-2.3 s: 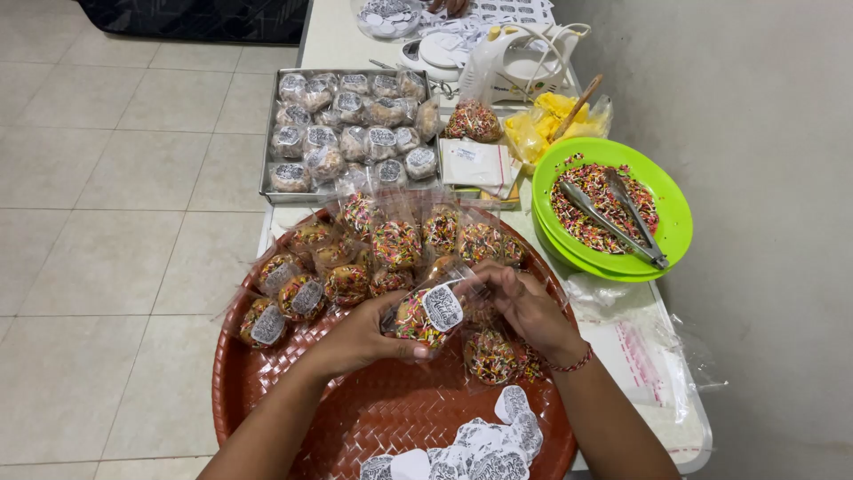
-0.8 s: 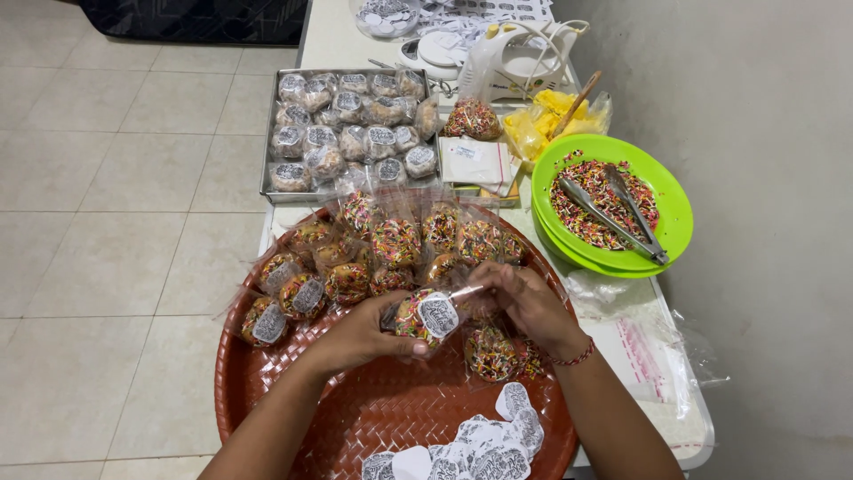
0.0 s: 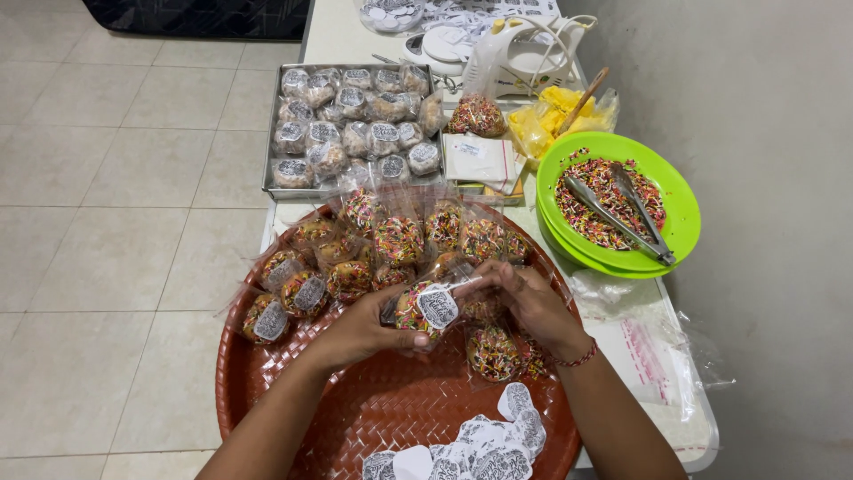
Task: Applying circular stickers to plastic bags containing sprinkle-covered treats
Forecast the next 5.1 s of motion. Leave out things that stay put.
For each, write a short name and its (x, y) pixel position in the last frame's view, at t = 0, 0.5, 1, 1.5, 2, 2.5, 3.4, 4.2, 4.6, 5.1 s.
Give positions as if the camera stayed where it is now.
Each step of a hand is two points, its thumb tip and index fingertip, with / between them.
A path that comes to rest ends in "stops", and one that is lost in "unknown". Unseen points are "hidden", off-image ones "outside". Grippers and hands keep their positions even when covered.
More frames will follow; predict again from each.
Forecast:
bagged sprinkle treat: (424, 311) (424, 309) (426, 309) (427, 307) (425, 308) (426, 311) (428, 307) (419, 312) (363, 296) (325, 312)
left hand: (427, 343)/(432, 304) (432, 345)/(436, 307) (427, 337)/(428, 299) (430, 338)/(431, 302) (424, 340)/(427, 302) (428, 342)/(429, 304) (424, 340)/(428, 298) (425, 340)/(426, 302) (365, 315)/(362, 278) (315, 331)/(305, 303)
right hand: (500, 262)/(457, 291) (501, 263)/(453, 291) (502, 264)/(458, 290) (498, 264)/(455, 291) (498, 272)/(456, 298) (492, 282)/(457, 307) (496, 280)/(458, 279) (503, 276)/(457, 280) (495, 276)/(458, 276) (483, 284)/(453, 285)

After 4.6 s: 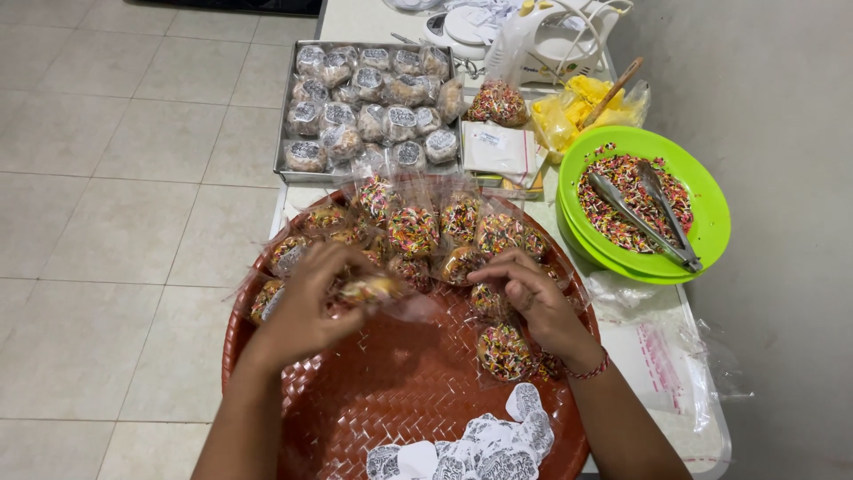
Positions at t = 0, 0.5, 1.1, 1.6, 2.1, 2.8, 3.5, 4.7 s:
bagged sprinkle treat: (375, 291) (334, 304) (330, 297) (340, 317) (333, 314) stops
bagged sprinkle treat: (504, 351) (504, 351) (504, 351) (504, 351) (504, 351) (496, 360) (460, 340) (413, 296)
left hand: (375, 310)/(373, 270) (323, 322)/(313, 292) (321, 310)/(283, 273) (330, 296)/(303, 268) (391, 321)/(409, 299) (454, 366)/(447, 321) (471, 360)/(476, 327) (426, 310)/(416, 271)
right hand: (513, 276)/(472, 274) (499, 284)/(467, 282) (488, 291)/(463, 288) (477, 294)/(474, 282) (501, 292)/(494, 292) (494, 332)/(496, 320) (486, 340)/(481, 323) (486, 464)/(468, 434)

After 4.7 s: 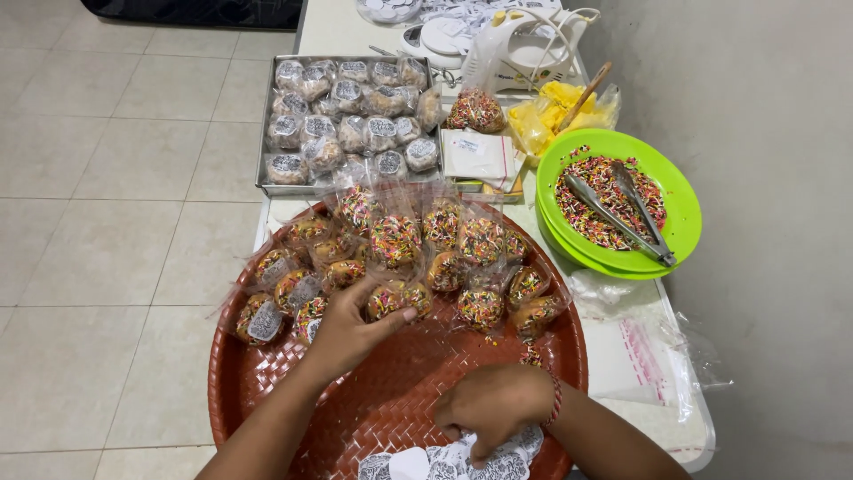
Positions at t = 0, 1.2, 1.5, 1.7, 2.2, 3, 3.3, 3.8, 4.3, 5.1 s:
bagged sprinkle treat: (399, 301) (410, 316) (411, 318) (410, 327) (404, 321) (413, 343) (414, 342) stops
round black-and-white printed sticker: hidden hidden hidden hidden (467, 334) (478, 286) (477, 301) (474, 304) (459, 307) (443, 338)
left hand: (412, 315)/(402, 277) (423, 333)/(423, 302) (425, 335)/(424, 302) (425, 345)/(432, 318) (419, 339)/(423, 312) (422, 369)/(431, 322) (423, 365)/(429, 321) (431, 373)/(434, 332) (427, 374)/(430, 338) (431, 369)/(433, 326)
right hand: (479, 466)/(460, 436) (467, 465)/(463, 445) (455, 449)/(460, 446) (455, 430)/(446, 439) (468, 314)/(456, 313) (482, 291)/(476, 258) (488, 288)/(467, 284) (472, 293)/(469, 280) (463, 299)/(459, 279) (454, 324)/(442, 291)

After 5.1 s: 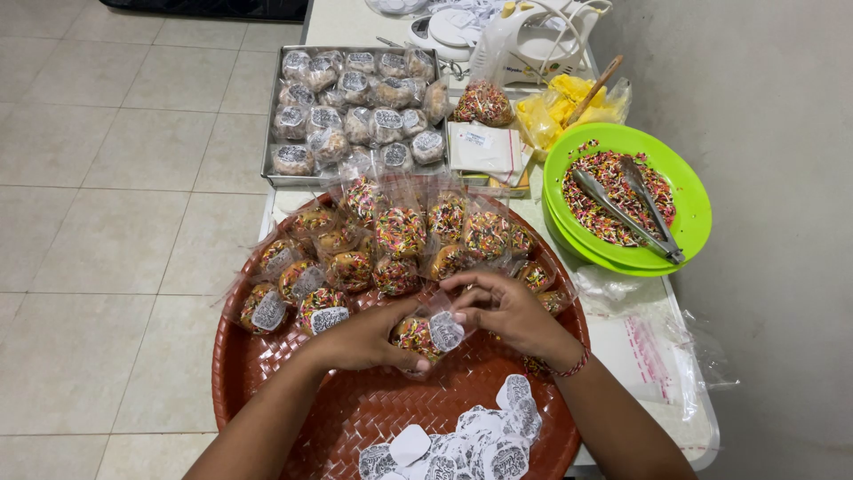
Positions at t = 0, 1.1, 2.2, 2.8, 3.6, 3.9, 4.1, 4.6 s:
round black-and-white printed sticker: (445, 331) (438, 321) (434, 326) (434, 325) (431, 331) (430, 333) (430, 333) (427, 342)
left hand: (433, 361)/(436, 318) (426, 327)/(431, 308) (427, 329)/(434, 309) (426, 326)/(433, 308) (428, 326)/(433, 312) (409, 298)/(423, 300) stops
right hand: (457, 317)/(445, 284) (476, 282)/(447, 310) (476, 281)/(447, 305) (472, 286)/(446, 307) (471, 290)/(444, 303) (468, 292)/(442, 306) (468, 292)/(442, 306) (465, 299)/(441, 316)

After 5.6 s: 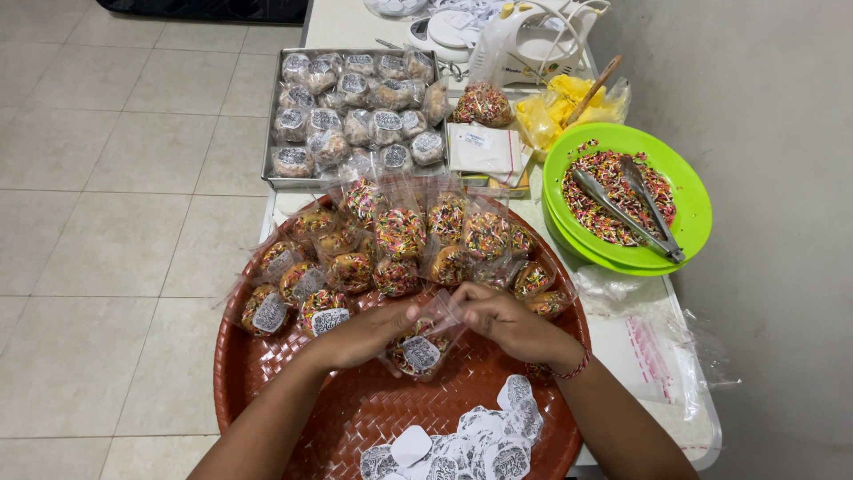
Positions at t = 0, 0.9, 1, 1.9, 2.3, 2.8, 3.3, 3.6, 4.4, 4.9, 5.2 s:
bagged sprinkle treat: (420, 347) (387, 363) (367, 360) (268, 335) (287, 365) stops
round black-and-white printed sticker: (421, 353) hidden hidden (274, 342) (282, 368) stops
left hand: (415, 302)/(428, 303) (394, 383)/(410, 358) (374, 381)/(394, 348) (264, 340)/(214, 321) (256, 336)/(175, 309) (386, 387)/(391, 349) (380, 331)/(372, 299) (381, 325)/(377, 301) (427, 398)/(428, 371) (363, 338)/(373, 320) (373, 348)/(379, 322)
right hand: (462, 311)/(444, 332) (468, 289)/(453, 289) (464, 294)/(451, 293) (450, 308)/(448, 306) (457, 307)/(442, 302) (450, 328)/(436, 309) (439, 323)/(427, 287) (435, 326)/(422, 295) (504, 394)/(492, 378) (522, 381)/(484, 358) (446, 347)/(429, 328)

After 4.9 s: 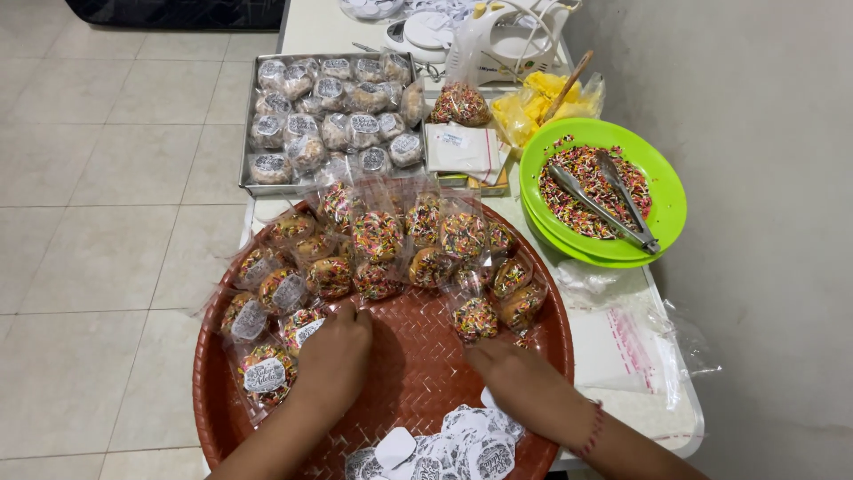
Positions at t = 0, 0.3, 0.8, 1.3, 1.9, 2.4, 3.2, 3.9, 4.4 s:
left hand: (347, 343)/(357, 324) (359, 353)/(364, 325) (392, 376)/(383, 378) (400, 387)/(387, 382) (389, 389)/(371, 382) (404, 379)/(401, 351) (424, 367)/(435, 350) (407, 358)/(409, 353) (409, 358)/(394, 353)
right hand: (507, 378)/(469, 357) (431, 348)/(413, 329) (380, 337)/(347, 328) (342, 321)/(315, 312) (448, 392)/(426, 379) (532, 378)/(518, 371) (533, 369)/(508, 360) (462, 393)/(437, 381) (513, 357)/(523, 354)

